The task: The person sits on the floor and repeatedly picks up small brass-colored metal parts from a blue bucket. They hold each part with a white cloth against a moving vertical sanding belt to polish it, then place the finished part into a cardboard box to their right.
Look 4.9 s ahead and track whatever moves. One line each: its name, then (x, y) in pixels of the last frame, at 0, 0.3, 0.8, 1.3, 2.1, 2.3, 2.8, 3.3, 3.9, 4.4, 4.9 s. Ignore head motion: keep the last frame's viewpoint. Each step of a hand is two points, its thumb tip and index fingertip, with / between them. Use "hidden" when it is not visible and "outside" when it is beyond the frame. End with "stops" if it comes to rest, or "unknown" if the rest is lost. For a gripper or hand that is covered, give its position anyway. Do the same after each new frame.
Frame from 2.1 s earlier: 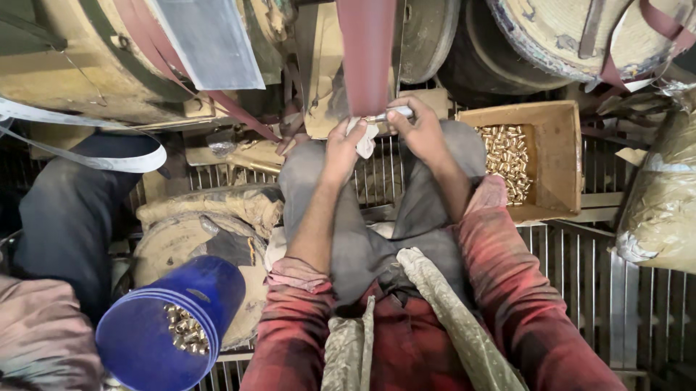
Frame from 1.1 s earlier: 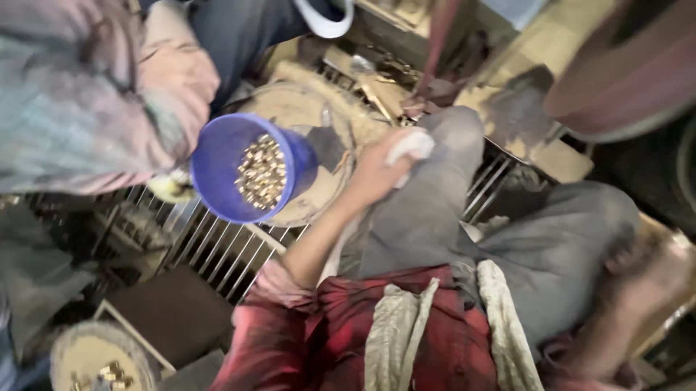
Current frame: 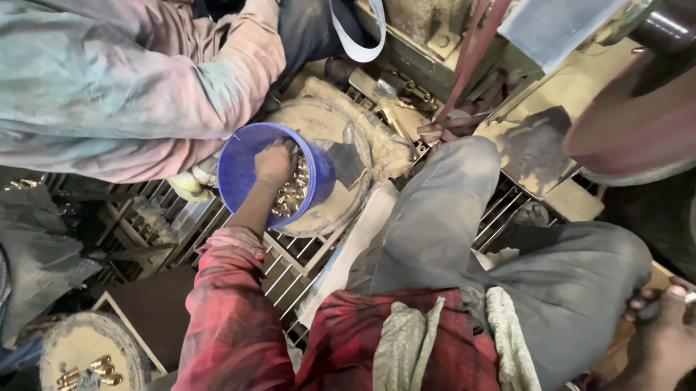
white cloth: (289, 147) (272, 155) (290, 149) (260, 150) (449, 216) (457, 218) (441, 172) (479, 181) (519, 187) (519, 189) (525, 184)
silver metal holder rod: (689, 298) (674, 302) (647, 279) (638, 279) (492, 242) (494, 245) (536, 249) (564, 250) (573, 198) (577, 196) (581, 195)
small brass part: hidden hidden hidden (274, 146) (471, 229) (475, 226) (521, 225) (537, 222) (547, 184) (547, 184) (553, 179)
left hand: (295, 154)/(293, 146) (278, 155)/(277, 144) (292, 157)/(292, 147) (273, 149)/(265, 140) (462, 227)/(475, 214) (475, 234)/(481, 217) (457, 183)/(457, 165) (483, 193)/(490, 172) (535, 178)/(538, 179) (535, 176)/(538, 179) (543, 175)/(546, 176)
right hand: (675, 299)/(670, 291) (655, 296)/(654, 292) (627, 277)/(627, 272) (621, 278)/(626, 269) (478, 245)/(484, 225) (479, 246)/(492, 234) (523, 245)/(529, 235) (546, 247)/(553, 233) (563, 196)/(568, 188) (565, 187)/(567, 184) (569, 192)/(574, 185)

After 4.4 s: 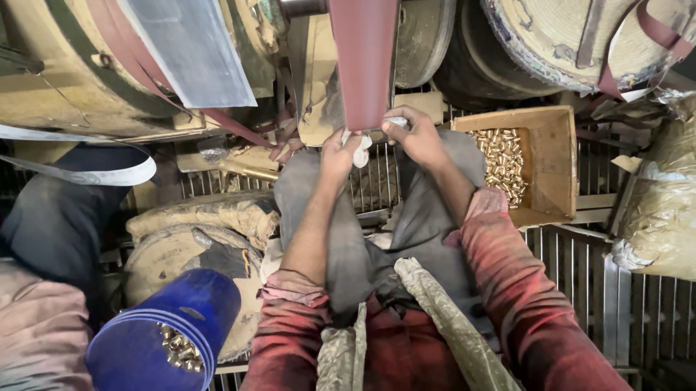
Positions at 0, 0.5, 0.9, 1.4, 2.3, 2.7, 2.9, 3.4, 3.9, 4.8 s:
right hand: (382, 124)/(382, 119) (384, 129)/(384, 119) (389, 139)/(388, 126) (386, 122)/(386, 119) (389, 137)/(391, 124) (387, 127)/(389, 119) (386, 120)/(385, 120) (388, 101)/(385, 123) (389, 133)/(390, 120) (390, 111)/(385, 121)

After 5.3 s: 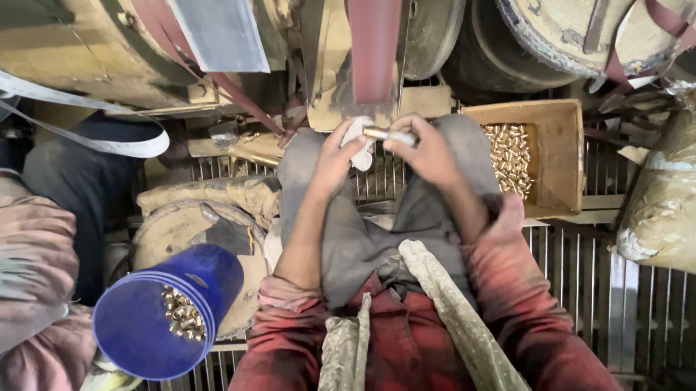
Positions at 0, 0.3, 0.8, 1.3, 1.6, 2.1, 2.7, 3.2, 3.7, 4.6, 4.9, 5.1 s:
white cloth: (358, 142) (372, 163) (180, 257) (177, 259) (176, 264) (214, 263) (301, 234) (316, 230) (331, 231) (357, 180) (357, 167) (362, 145)
silver metal holder rod: (401, 138) (408, 156) (440, 141) (474, 125) (496, 116) (409, 169) (337, 226) (346, 221) (356, 219) (399, 182) (403, 153) (404, 125)
small brass part: hidden hidden hidden hidden hidden (240, 255) (317, 233) (328, 226) (340, 225) (376, 181) (377, 157) (377, 131)
left hand: (362, 140)/(366, 124) (379, 167)/(376, 144) (190, 249)/(181, 241) (183, 252)/(175, 259) (183, 259)/(176, 265) (228, 266)/(221, 252) (313, 240)/(310, 224) (329, 234)/(322, 216) (335, 235)/(333, 215) (373, 188)/(366, 169) (368, 163)/(369, 149) (364, 137)/(371, 126)
right hand: (386, 141)/(393, 132) (406, 167)/(413, 153) (534, 145)/(526, 156) (505, 125)/(500, 126) (489, 128)/(485, 122) (403, 182)/(407, 161) (337, 237)/(326, 222) (346, 231)/(335, 216) (343, 229)/(340, 213) (386, 192)/(387, 177) (397, 165)/(394, 150) (399, 133)/(397, 120)

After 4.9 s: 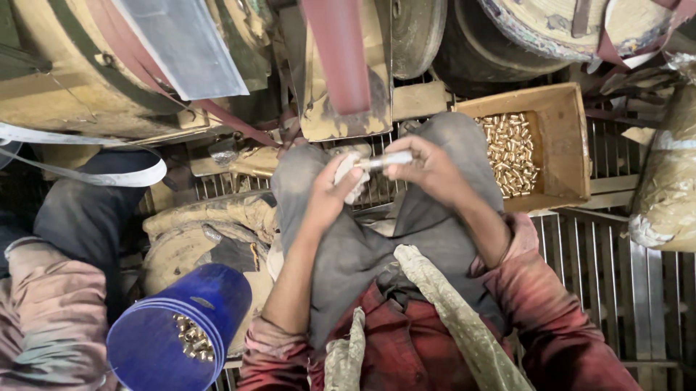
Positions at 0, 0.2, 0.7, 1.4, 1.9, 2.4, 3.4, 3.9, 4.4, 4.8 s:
white cloth: (350, 176) (355, 153) (360, 139) (350, 142) (359, 140) (362, 139) (358, 140) (360, 141) (356, 144) (360, 139)
silver metal holder rod: (396, 159) (395, 129) (393, 110) (386, 128) (397, 109) (397, 106) (393, 110) (393, 106) (392, 119) (393, 109)
small brass part: (370, 164) (368, 137) (370, 120) (370, 132) (373, 117) (375, 121) (369, 118) (370, 120) (368, 124) (371, 118)
left hand: (360, 172)/(361, 157) (356, 145)/(362, 133) (358, 123)/(366, 122) (357, 137)/(358, 127) (359, 125)/(367, 125) (360, 122)/(366, 119) (356, 121)/(362, 119) (358, 121)/(363, 119) (356, 131)/(359, 125) (358, 122)/(364, 119)
right hand: (390, 171)/(386, 156) (391, 137)/(388, 125) (384, 113)/(384, 106) (391, 121)/(390, 127) (387, 113)/(387, 108) (381, 104)/(380, 105) (382, 114)/(384, 107) (384, 98)/(382, 110) (384, 123)/(385, 113) (382, 115)/(383, 106)

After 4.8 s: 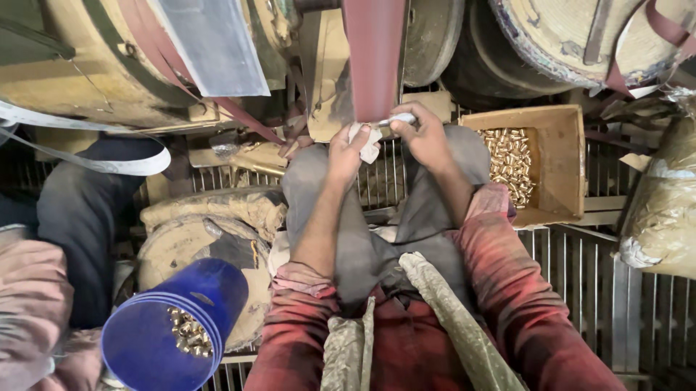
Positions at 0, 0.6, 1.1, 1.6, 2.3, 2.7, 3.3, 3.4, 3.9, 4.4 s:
white cloth: (367, 143) (369, 145) (364, 150) (368, 140) (374, 169) (229, 234) (185, 271) (183, 273) (181, 272) (172, 278)
silver metal holder rod: (402, 117) (407, 116) (395, 126) (403, 115) (403, 158) (558, 146) (530, 135) (525, 134) (499, 124) (498, 136)
left hand: (366, 127)/(372, 124) (369, 129)/(370, 126) (365, 133)/(370, 128) (366, 123)/(373, 121) (381, 170)/(377, 148) (237, 241)/(225, 223) (183, 272)/(180, 268) (182, 274)/(176, 269) (187, 270)/(177, 269) (181, 268)/(175, 279)
right hand: (391, 122)/(393, 114) (394, 109)/(391, 115) (399, 106)/(393, 124) (390, 114)/(391, 106) (404, 172)/(401, 162) (548, 159)/(540, 160) (527, 131)/(521, 131) (523, 127)/(518, 128) (490, 138)/(487, 133) (488, 149)/(490, 140)

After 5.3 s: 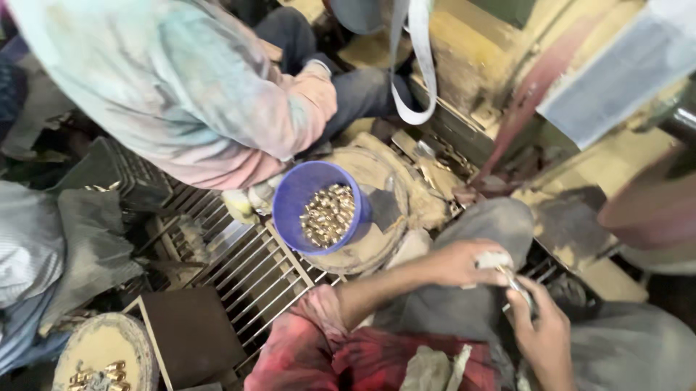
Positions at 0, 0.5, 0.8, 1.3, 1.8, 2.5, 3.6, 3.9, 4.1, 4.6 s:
white cloth: (492, 262) (518, 249) (488, 227) (479, 240) (544, 267) (558, 254) stops
silver metal holder rod: (521, 290) (557, 287) (615, 323) (631, 329) (584, 307) (614, 271) (589, 280) (615, 278) (621, 273) (622, 272)
small brass part: (507, 273) (554, 273) (628, 302) (630, 305) (560, 282) (586, 254) (574, 266) (587, 260) stops
left hand: (502, 277)/(508, 264) (529, 265)/(534, 243) (490, 226)/(492, 203) (474, 254)/(481, 231) (550, 281)/(559, 271) (574, 247)/(573, 254) (566, 258)/(572, 253) (574, 250)/(580, 254) stops
right hand: (511, 292)/(518, 278) (562, 297)/(551, 283) (628, 319)/(618, 312) (615, 331)/(626, 321) (573, 308)/(584, 291) (605, 265)/(608, 260) (606, 275)/(585, 276) (605, 271)/(609, 267) (612, 263)/(612, 260) (613, 256)/(609, 258)

